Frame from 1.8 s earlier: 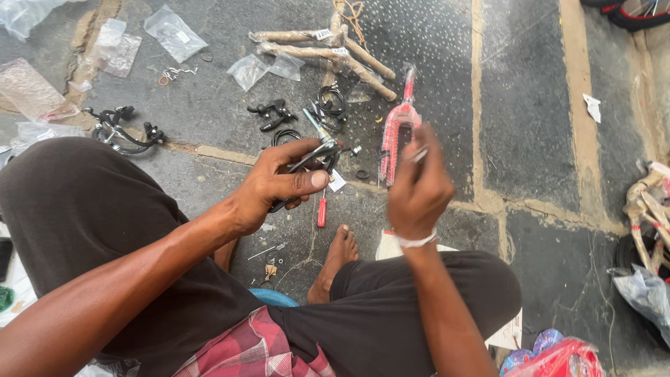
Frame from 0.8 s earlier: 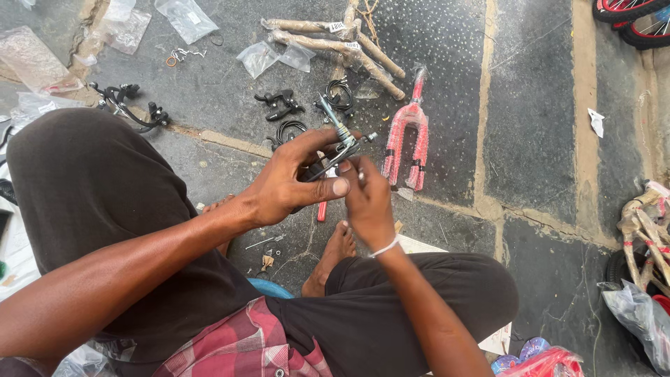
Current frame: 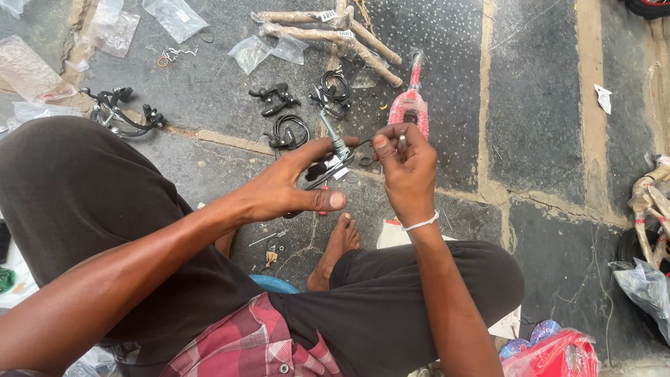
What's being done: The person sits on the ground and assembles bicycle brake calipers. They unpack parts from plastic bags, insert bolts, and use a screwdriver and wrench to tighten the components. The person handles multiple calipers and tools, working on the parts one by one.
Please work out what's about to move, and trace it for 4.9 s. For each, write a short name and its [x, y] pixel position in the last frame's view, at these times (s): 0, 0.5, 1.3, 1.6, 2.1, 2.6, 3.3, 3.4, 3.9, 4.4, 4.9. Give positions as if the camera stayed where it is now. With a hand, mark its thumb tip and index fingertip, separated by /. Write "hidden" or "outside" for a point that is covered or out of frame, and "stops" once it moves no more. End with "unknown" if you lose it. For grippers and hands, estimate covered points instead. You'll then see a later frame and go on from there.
black bicycle brake caliper: [333, 164] [285, 163] [262, 258] [256, 245] [248, 241] [253, 231] [257, 228] [255, 231] [242, 203] [263, 225] [271, 227]
red-handled screwdriver: [317, 200] [317, 200] [317, 179] [252, 256] [242, 256] [265, 304] [254, 275] [253, 276] [334, 228] [358, 201] [358, 201]
small steel wrench: [371, 140] [339, 203] [317, 247] [317, 247] [317, 247] [317, 247] [317, 247] [317, 247] [317, 247] [309, 239] [295, 224]
left hand: [342, 203]/[353, 142] [278, 140]/[281, 162] [225, 235]/[246, 259] [223, 226]/[239, 250] [228, 220]/[234, 242] [229, 216]/[229, 235] [231, 214]/[230, 234] [229, 217]/[229, 232] [223, 206]/[235, 216] [265, 241]/[250, 213] [269, 234]/[273, 210]
right hand: [375, 134]/[376, 133] [329, 181]/[332, 187] [360, 199]/[356, 197] [301, 313]/[303, 285] [285, 320]/[278, 297] [298, 354]/[301, 346] [274, 340]/[285, 322] [277, 335]/[278, 331] [340, 229]/[344, 234] [312, 254]/[309, 242] [302, 225]/[299, 223]

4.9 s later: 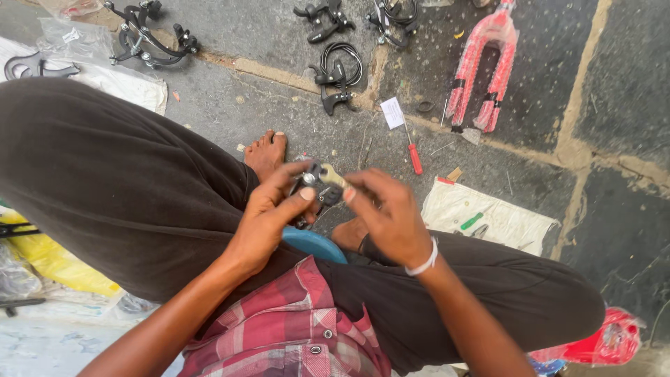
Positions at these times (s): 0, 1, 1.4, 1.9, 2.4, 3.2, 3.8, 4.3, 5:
black bicycle brake caliper: [314, 186] [358, 259] [326, 212] [337, 222] [347, 232] [328, 240] [302, 280] [302, 275] [307, 269]
small steel wrench: [340, 180] [368, 263] [395, 224] [364, 261] [365, 239] [360, 250] [336, 261] [334, 259] [331, 257]
left hand: [312, 197]/[317, 163] [325, 284]/[364, 255] [337, 228]/[344, 187] [335, 262]/[362, 236] [351, 248]/[364, 207] [327, 263]/[341, 216] [309, 238]/[319, 263] [310, 230]/[319, 256] [308, 217]/[318, 245]
right hand: [350, 188]/[346, 181] [377, 290]/[390, 278] [408, 252]/[404, 237] [376, 267]/[375, 260] [371, 255]/[362, 254] [363, 254]/[359, 227] [329, 269]/[335, 255] [347, 309]/[337, 297] [360, 283]/[348, 251]

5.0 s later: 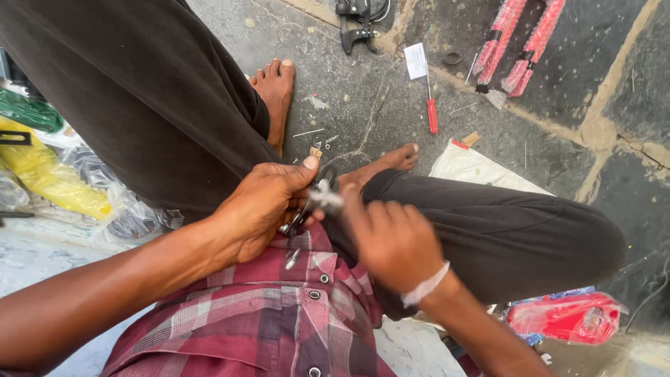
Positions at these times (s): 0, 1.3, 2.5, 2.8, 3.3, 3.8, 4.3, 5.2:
small steel wrench: [333, 202] [341, 191] [348, 182] [355, 188] [344, 184] [366, 204] [351, 183] [354, 193]
left hand: [315, 154]/[321, 187] [316, 154]/[326, 187] [325, 161]/[339, 189] [324, 159]/[335, 189] [325, 162]/[338, 189] [328, 160]/[334, 193] [333, 168]/[341, 195] [329, 165]/[339, 192]
right hand: [362, 231]/[354, 195] [329, 195]/[338, 171] [369, 180]/[345, 168] [369, 188]/[371, 182] [362, 181]/[345, 175] [367, 209]/[367, 209] [361, 186]/[353, 179] [358, 200]/[366, 188]

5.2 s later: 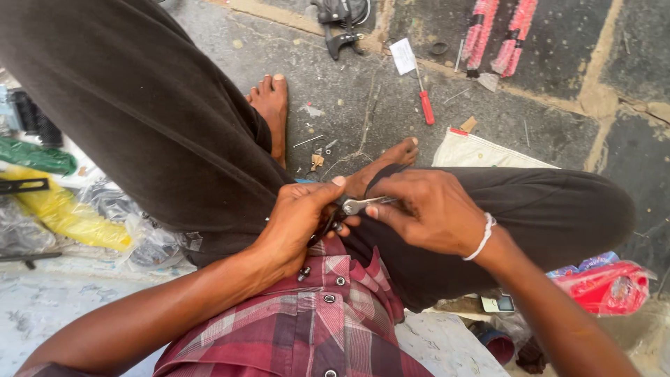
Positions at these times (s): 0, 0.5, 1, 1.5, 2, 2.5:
black bicycle brake caliper: [327, 222] [334, 216] [269, 217] [259, 219] [292, 219] [307, 213]
small steel wrench: [368, 202] [372, 206] [354, 202] [330, 186] [342, 237] [340, 233]
left hand: [341, 179]/[354, 203] [340, 180]/[349, 204] [270, 161]/[291, 191] [299, 201]/[309, 218] [319, 192]/[324, 222] [318, 185]/[326, 213]
right hand: [373, 209]/[379, 196] [359, 209]/[372, 206] [352, 217]/[352, 206] [338, 206]/[319, 202] [346, 246]/[346, 261] [341, 242]/[335, 270]

